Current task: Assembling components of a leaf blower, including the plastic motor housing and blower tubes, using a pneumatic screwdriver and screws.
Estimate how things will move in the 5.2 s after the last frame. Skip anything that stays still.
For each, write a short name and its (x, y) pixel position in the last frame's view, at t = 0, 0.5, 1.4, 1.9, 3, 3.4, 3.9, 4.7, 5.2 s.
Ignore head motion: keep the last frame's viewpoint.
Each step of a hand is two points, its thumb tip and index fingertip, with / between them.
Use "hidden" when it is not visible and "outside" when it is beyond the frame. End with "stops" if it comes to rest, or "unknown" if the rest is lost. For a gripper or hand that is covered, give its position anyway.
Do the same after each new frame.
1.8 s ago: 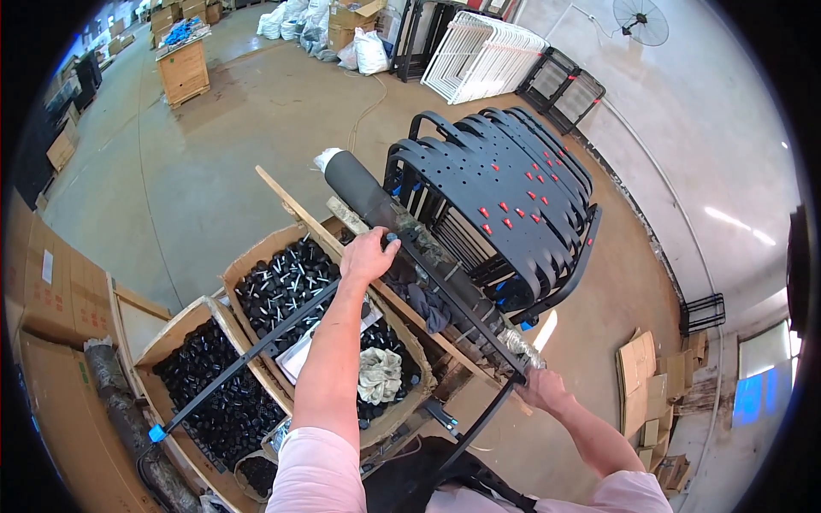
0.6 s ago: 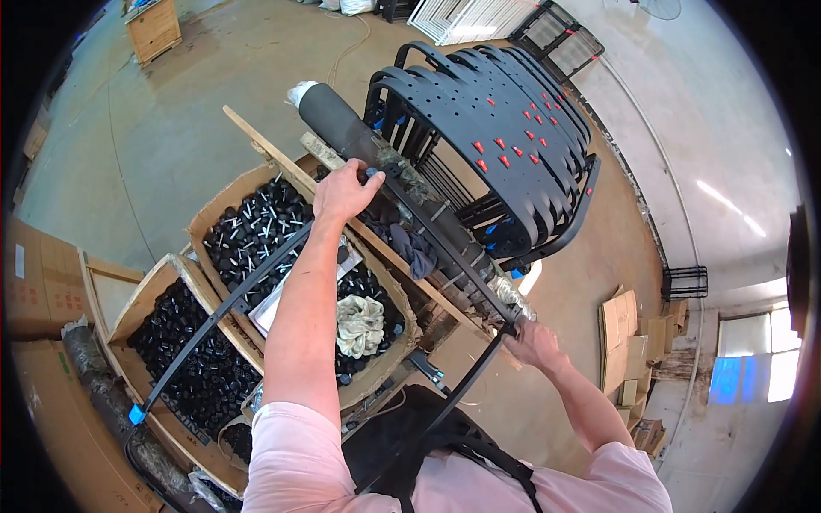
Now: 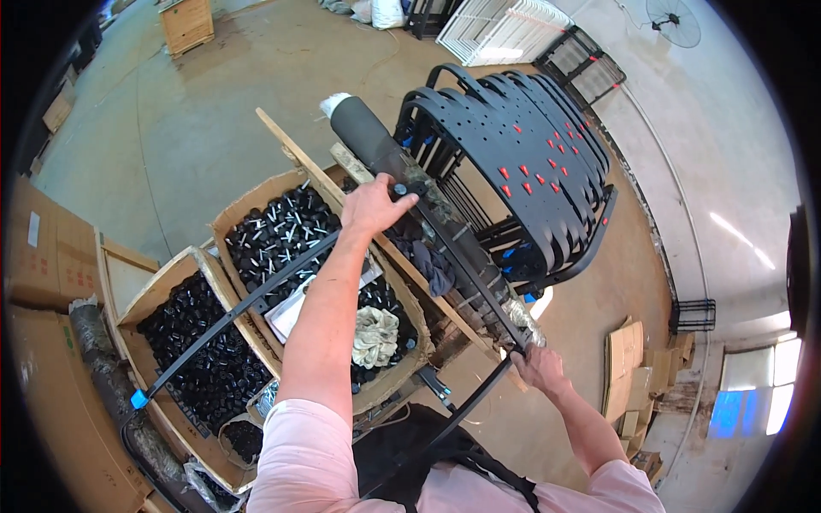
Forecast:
black U-shaped metal tube frame with blue clips: (250, 301) (256, 294) (250, 296) (265, 298) (236, 311) (240, 298) (240, 291) (223, 316) (223, 316)
black knob bolt: hidden hidden hidden hidden (259, 313) (332, 403) (353, 415) (332, 407) (328, 407)
left hand: (414, 198)/(390, 184) (345, 180)/(334, 174) (275, 368)/(272, 362) (256, 263)/(258, 258) (238, 307)/(253, 312) (310, 395)/(323, 398) (335, 409)/(347, 414) (313, 397)/(326, 398) (328, 407)/(327, 396)
right hand: (513, 356)/(528, 361) (515, 353)/(529, 360) (397, 190)/(421, 184) (408, 200)/(411, 183) (392, 190)/(404, 169) (390, 186)/(408, 181) (400, 199)/(407, 185) (339, 379)/(318, 354) (268, 327)/(250, 317)

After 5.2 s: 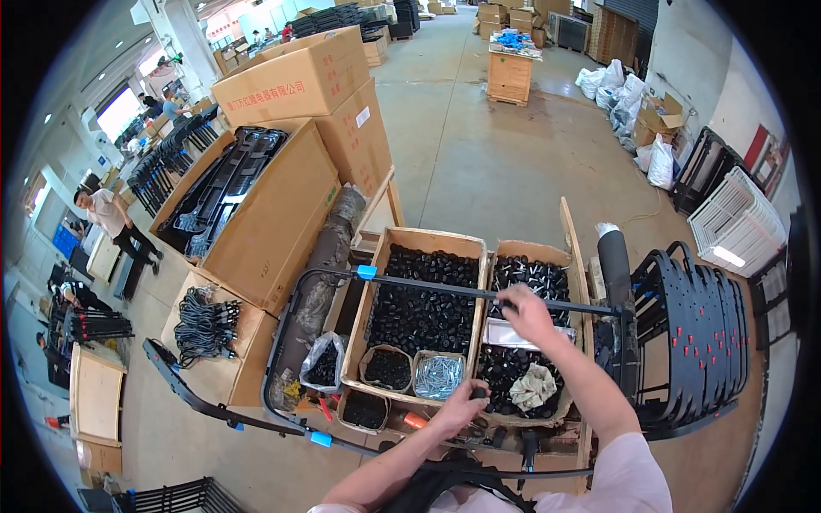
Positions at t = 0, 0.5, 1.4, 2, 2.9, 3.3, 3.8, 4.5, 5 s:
black U-shaped metal tube frame with blue clips: (468, 291) (462, 289) (440, 287) stops
black knob bolt: (480, 392) (442, 422) (422, 450) hidden hidden hidden hidden hidden hidden
left hand: (482, 391)/(485, 387) (445, 426)/(454, 411) (420, 460)/(425, 442) (450, 483)/(461, 470) (458, 467)/(468, 460) (467, 468)/(472, 464) (460, 469)/(469, 460) (470, 469)/(476, 454) (468, 468)/(480, 463)
right hand: (506, 314)/(501, 301) (494, 291)/(487, 281) (484, 283)/(498, 285) (476, 279)/(483, 273) (491, 284)/(500, 283) (488, 276)/(498, 272) (492, 293)/(502, 279) (511, 289)/(511, 281) (508, 281)/(508, 273)

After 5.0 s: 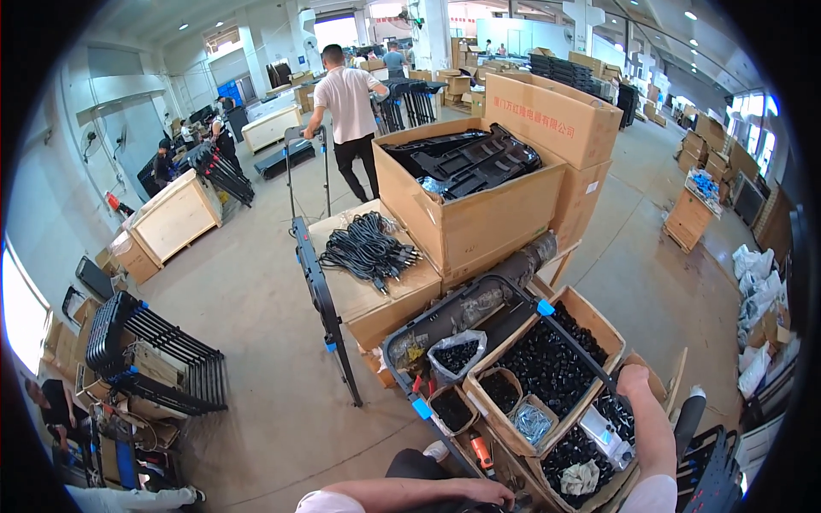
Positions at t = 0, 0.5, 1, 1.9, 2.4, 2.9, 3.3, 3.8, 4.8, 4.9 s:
black U-shaped metal tube frame with blue clips: (584, 357) (586, 355) (585, 355) (580, 351) (583, 355) (589, 367) (564, 368) stops
left hand: (501, 508)/(510, 510) (503, 510)/(514, 497) (505, 503)/(511, 507) (501, 498)/(507, 502) (509, 500)/(518, 493) (458, 443)/(465, 433) (442, 435)/(454, 428) (435, 419)/(447, 403) stops
right hand: (622, 386)/(625, 380) (622, 385)/(626, 380) (620, 383)/(624, 378) (609, 385)/(615, 379) (606, 378)/(615, 373) (504, 505)/(517, 486) (521, 498)/(534, 497) (523, 510)/(532, 509) (532, 512)/outside (534, 511)/(546, 508)

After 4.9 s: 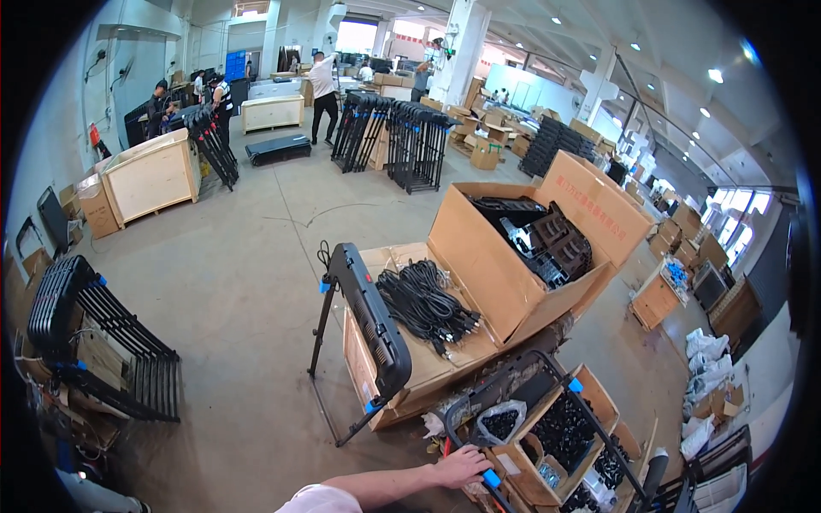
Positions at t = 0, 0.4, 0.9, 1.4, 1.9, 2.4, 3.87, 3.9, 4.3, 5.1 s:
left hand: (482, 480)/(492, 467) (483, 479)/(493, 467) (482, 481)/(492, 469) (481, 482)/(491, 470) (479, 483)/(489, 471) (479, 484)/(489, 471) (440, 395)/(435, 386) (441, 396)/(435, 387) (447, 400)/(441, 388) (402, 320)/(395, 323)

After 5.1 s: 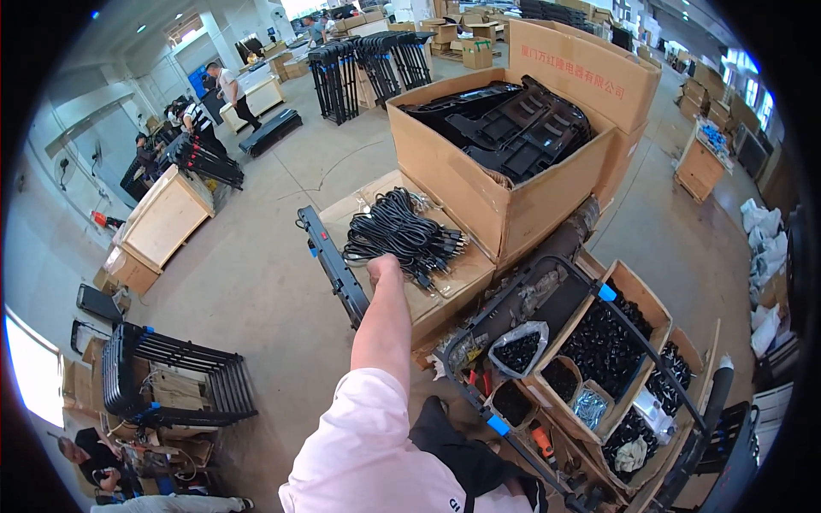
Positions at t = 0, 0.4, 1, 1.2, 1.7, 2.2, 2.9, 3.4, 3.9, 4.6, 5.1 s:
black cable with white connectors: (375, 251) (346, 232) (362, 146) (422, 236) (517, 357) (465, 413) (354, 431) (372, 419) (412, 435) (455, 422) (447, 421)
left hand: (381, 257)/(378, 262) (368, 235)/(362, 238) (370, 151)/(386, 166) (426, 239)/(446, 261) (512, 395)/(516, 409) (462, 434)/(461, 439) (316, 371)/(341, 373) (342, 383)/(343, 380) (389, 405)/(394, 405) (450, 392)/(455, 395) (453, 389)/(453, 397)
right hand: outside (621, 505)/outside (588, 418)/(580, 422) (573, 376)/(554, 375) (561, 286)/(547, 298) (604, 292)/(583, 284) (356, 462)/(348, 450) (381, 441)/(382, 432) (429, 447)/(417, 453) (465, 438)/(456, 441) (455, 435)/(445, 438)

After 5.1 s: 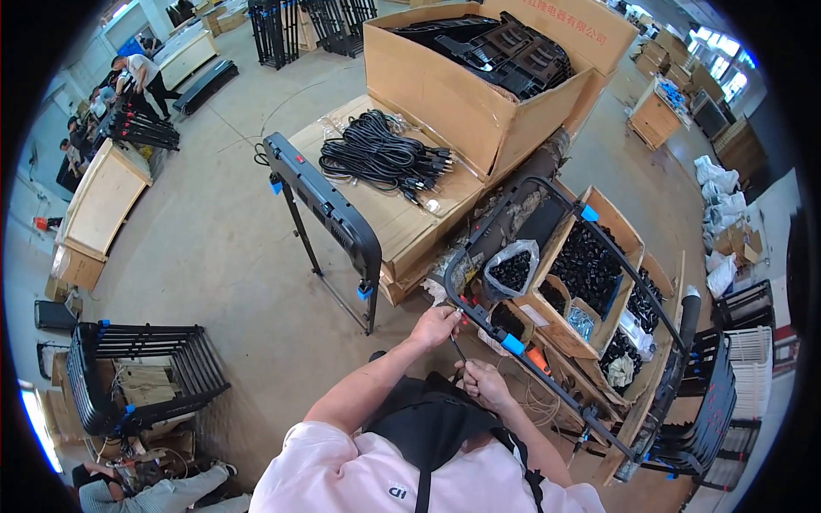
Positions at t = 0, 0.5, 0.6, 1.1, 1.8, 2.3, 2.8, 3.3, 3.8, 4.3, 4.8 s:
black cable with white connectors: (458, 350) (457, 353) (455, 353) (454, 347) (449, 358) (443, 351) (436, 352) (432, 346) (444, 326) stops
left hand: (460, 316)/(460, 324) (462, 319)/(459, 323) (461, 319)/(457, 323) (455, 314)/(451, 321) (455, 319)/(452, 324) (450, 317)/(451, 325) (445, 321)/(447, 327) (414, 351)/(409, 343) (429, 356)/(429, 365) (431, 344)/(436, 356) (432, 351)/(434, 361)
right hand: (468, 363)/(458, 368) (465, 365)/(454, 369) (464, 364)/(453, 369) (462, 360)/(451, 363) (458, 366)/(447, 368) (452, 363)/(440, 367) (443, 367)/(430, 370) (444, 352)/(432, 353) (484, 310)/(485, 315) (474, 305)/(466, 307) (471, 291)/(465, 298)

